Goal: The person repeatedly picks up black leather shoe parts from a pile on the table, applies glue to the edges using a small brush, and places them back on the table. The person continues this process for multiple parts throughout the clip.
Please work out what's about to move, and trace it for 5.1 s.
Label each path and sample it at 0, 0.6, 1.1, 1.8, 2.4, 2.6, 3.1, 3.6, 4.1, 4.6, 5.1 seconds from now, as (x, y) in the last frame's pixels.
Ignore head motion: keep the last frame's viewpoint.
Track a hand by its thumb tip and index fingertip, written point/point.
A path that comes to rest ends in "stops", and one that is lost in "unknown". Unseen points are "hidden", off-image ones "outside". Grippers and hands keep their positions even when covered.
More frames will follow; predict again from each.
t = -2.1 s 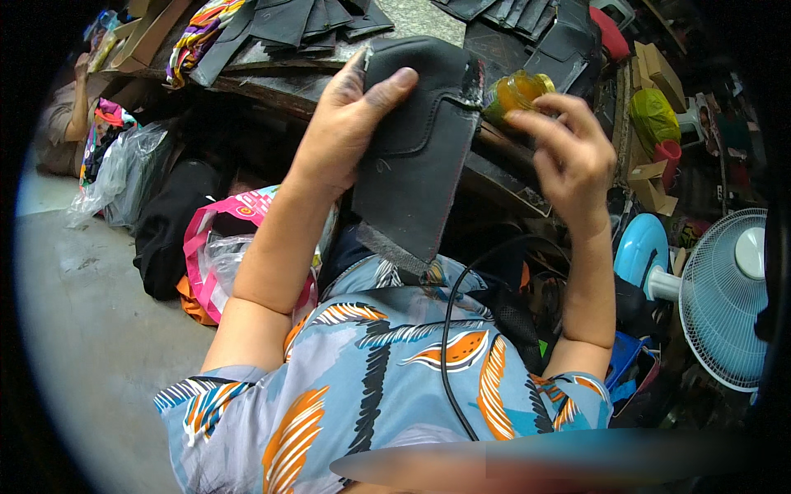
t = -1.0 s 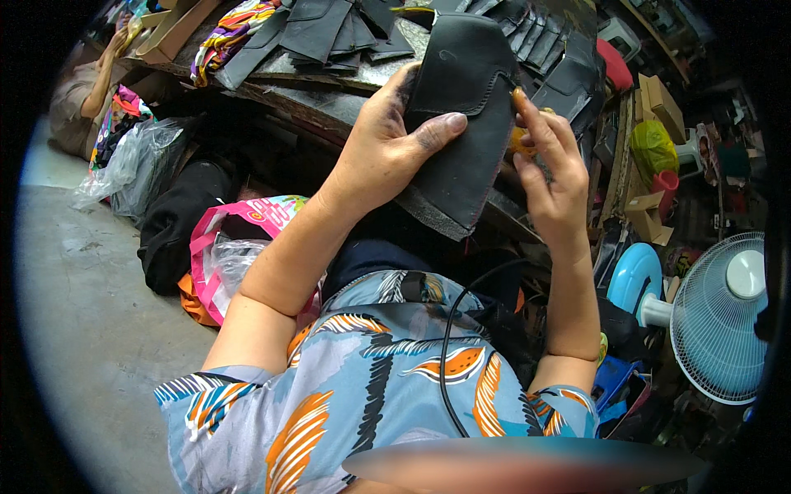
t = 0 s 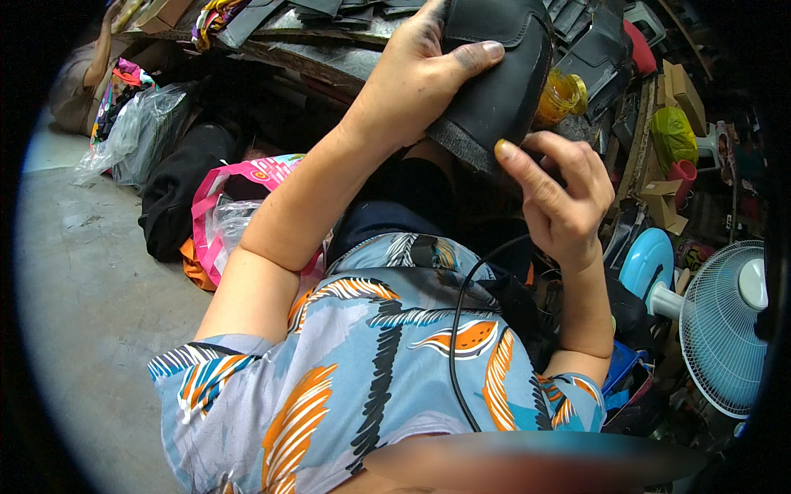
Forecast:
black leather shoe part: (497, 68) (537, 16) (582, 30) stops
black leather shoe part: hidden outside outside outside outside outside (405, 54) (409, 79) (477, 100) (474, 124) (472, 127)
left hand: (499, 48)/(495, 15) (511, 15)/outside (567, 57)/(556, 27) outside unknown
right hand: (526, 174)/(497, 149) (577, 127)/(580, 100) (575, 125)/(591, 96) (588, 125)/(602, 98) (592, 122)/(607, 98) (594, 124)/(608, 100) (590, 100)/(567, 83) (602, 129)/(583, 108) (520, 114)/(590, 57) (548, 103)/(549, 57) (546, 133)/(527, 100)

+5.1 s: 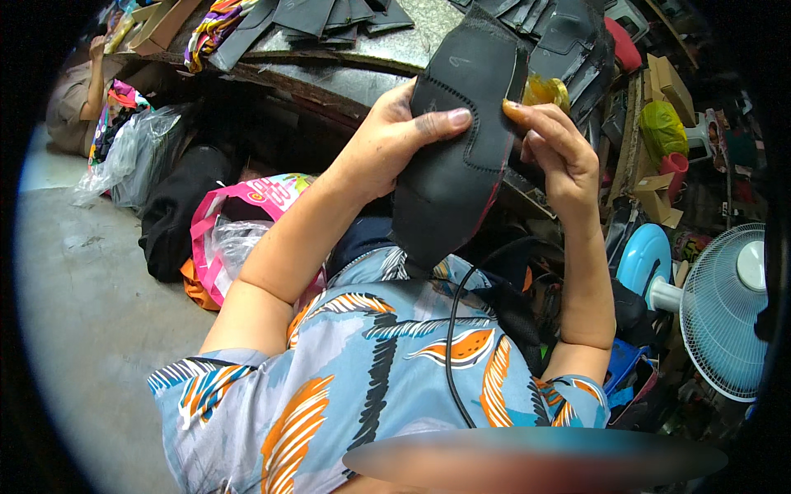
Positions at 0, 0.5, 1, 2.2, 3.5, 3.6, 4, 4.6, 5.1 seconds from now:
black leather shoe part: (457, 138) (463, 115) (453, 139) (450, 141) (439, 96) (446, 96) (463, 95) (480, 80) (467, 41)
left hand: (466, 117)/(469, 98) (443, 65)/(462, 67) (462, 104)/(462, 78) (461, 110)/(467, 81) (441, 110)/(431, 60) (449, 119)/(442, 62) (471, 123)/(461, 53) (488, 104)/(485, 40) (467, 42)/(463, 5)
right hand: (530, 138)/(510, 108) (508, 152)/(519, 105) (540, 146)/(538, 82) (590, 184)/(529, 110) (590, 117)/(565, 87) (582, 128)/(560, 101) (538, 128)/(519, 75) (541, 144)/(520, 106) (556, 165)/(534, 150)

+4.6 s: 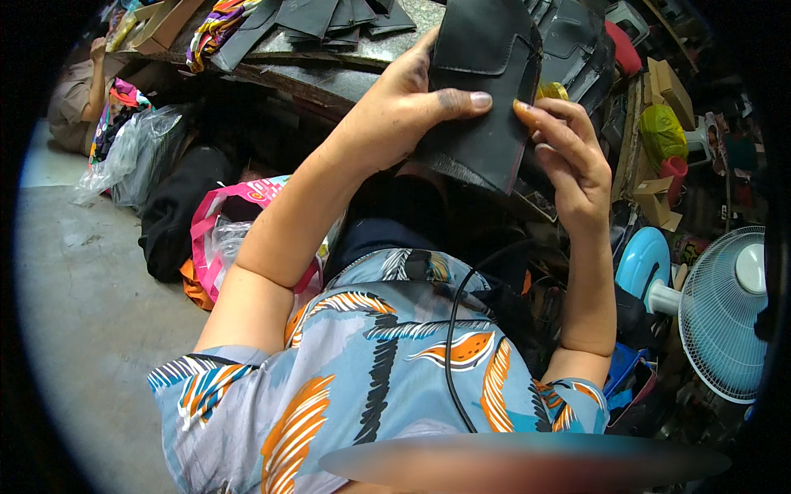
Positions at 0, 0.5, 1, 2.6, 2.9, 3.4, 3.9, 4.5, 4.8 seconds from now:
black leather shoe part: (482, 84) (479, 37) (572, 2) (546, 39) stops
black leather shoe part: (307, 15) (307, 15) (307, 15) outside outside (437, 30) (497, 112) (469, 133) (472, 132)
left hand: (489, 108)/(487, 44) (469, 46)/(465, 9) (558, 12)/outside outside outside (455, 97)/(409, 17) (481, 170)/(456, 92) (468, 133)/(468, 107) (470, 128)/(474, 105)
right hand: (541, 148)/(521, 110) (556, 169)/(535, 153) (573, 132)/(581, 115) (552, 119)/(561, 90) (531, 115)/(547, 96) (575, 133)/(588, 99) (519, 120)/(587, 64) (544, 112)/(539, 72) (544, 112)/(543, 66)

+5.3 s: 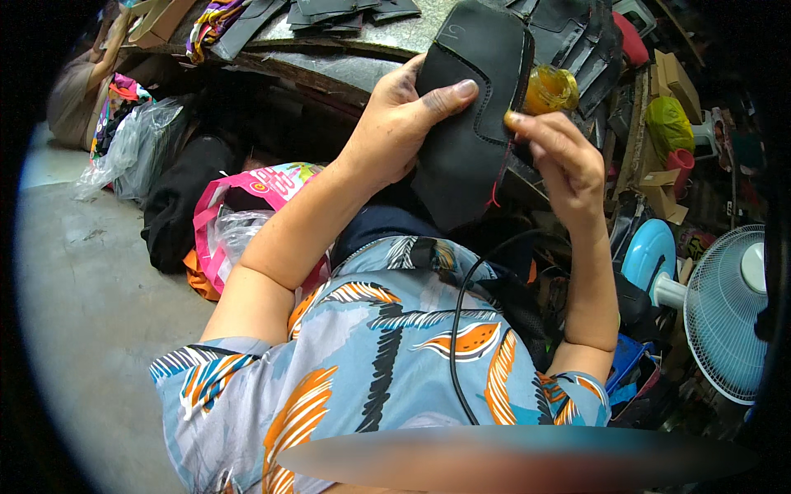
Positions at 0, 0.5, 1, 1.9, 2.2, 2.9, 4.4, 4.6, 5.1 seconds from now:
black leather shoe part: (470, 111) (467, 110) (447, 100) (452, 91) (459, 87) (478, 118) (483, 89) (478, 78) (483, 87)
left hand: (470, 88)/(476, 69) (468, 82)/(473, 66) (446, 53)/(448, 45) (434, 75)/(440, 41) (451, 77)/(458, 54) (454, 52)/(473, 52) (494, 86)/(486, 51) (495, 77)/(487, 48) (495, 84)/(493, 54)
right hand: (532, 145)/(511, 117) (524, 154)/(502, 113) (520, 161)/(486, 154) (584, 95)/(554, 77) (601, 106)/(572, 80) (547, 123)/(540, 65) (542, 131)/(523, 95) (546, 150)/(515, 123) (560, 130)/(536, 94)

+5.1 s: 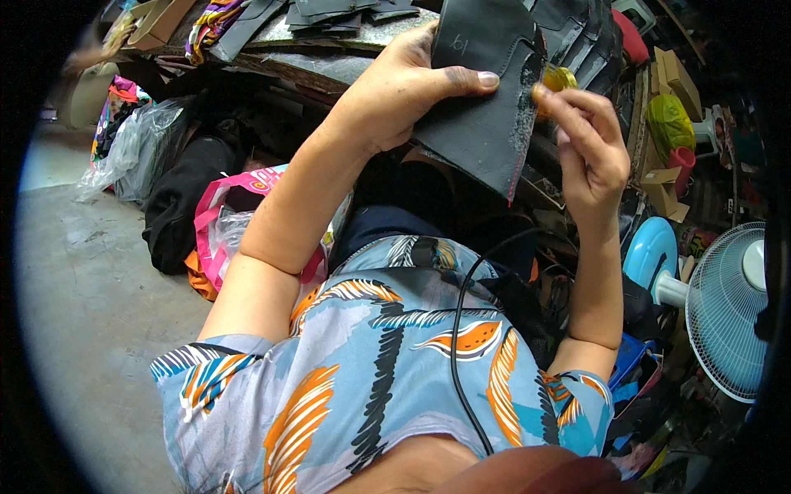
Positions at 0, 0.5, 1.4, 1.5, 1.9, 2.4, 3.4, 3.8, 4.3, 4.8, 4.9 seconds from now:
black leather shoe part: (482, 86) (473, 72) (487, 80) (498, 70) outside outside outside stops
black leather shoe part: hidden hidden hidden hidden outside outside outside outside outside (400, 15) (397, 19)
left hand: (493, 84)/(491, 53) (477, 81)/(466, 33) (499, 59)/(496, 23) (502, 65)/(494, 25) (468, 12)/outside outside (507, 9)/outside outside outside (419, 53)/(402, 5) (427, 37)/outside
right hand: (560, 129)/(535, 93) (590, 101)/(570, 83) (544, 165)/(511, 137) (548, 155)/(517, 120) (594, 131)/(590, 105) (578, 118)/(591, 100) (583, 120)/(596, 102) (587, 120)/(599, 104) (589, 121)/(602, 103) (603, 111)/(609, 84) (591, 110)/(595, 82)

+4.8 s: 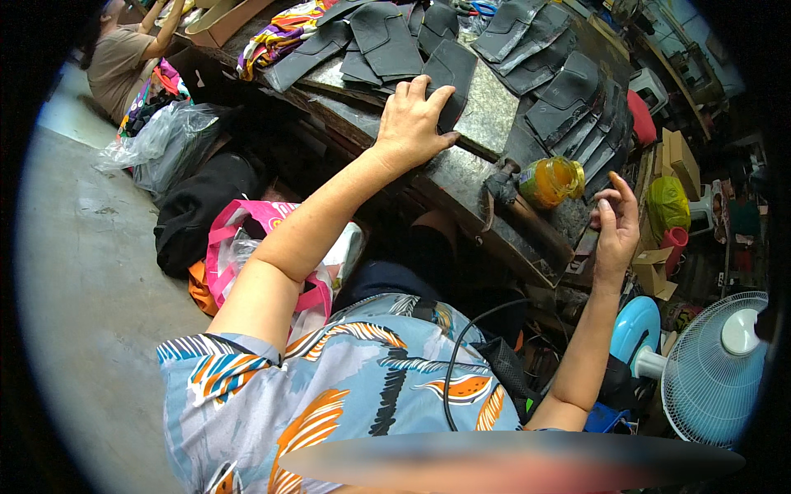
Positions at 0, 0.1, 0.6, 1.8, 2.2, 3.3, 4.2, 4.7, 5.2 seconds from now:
black leather shoe part: (442, 89) (439, 93) (436, 130) (508, 193) (500, 199) (489, 184) (493, 186) (483, 182) (500, 203)
left hand: (452, 129)/(446, 81) (461, 115)/(439, 68) (466, 111)/(439, 78) (499, 183)/(515, 169) (499, 176)/(514, 164) (494, 142)/(503, 142) (498, 125)/(507, 131) (484, 113)/(493, 117) (520, 159)/(513, 136)
right hand: (602, 199)/(611, 175) (591, 199)/(599, 173) (561, 193)/(581, 169) (617, 199)/(583, 146) (629, 204)/(560, 161) (584, 265)/(531, 192) (544, 243)/(537, 160) (522, 281)/(505, 198) (538, 203)/(546, 164)

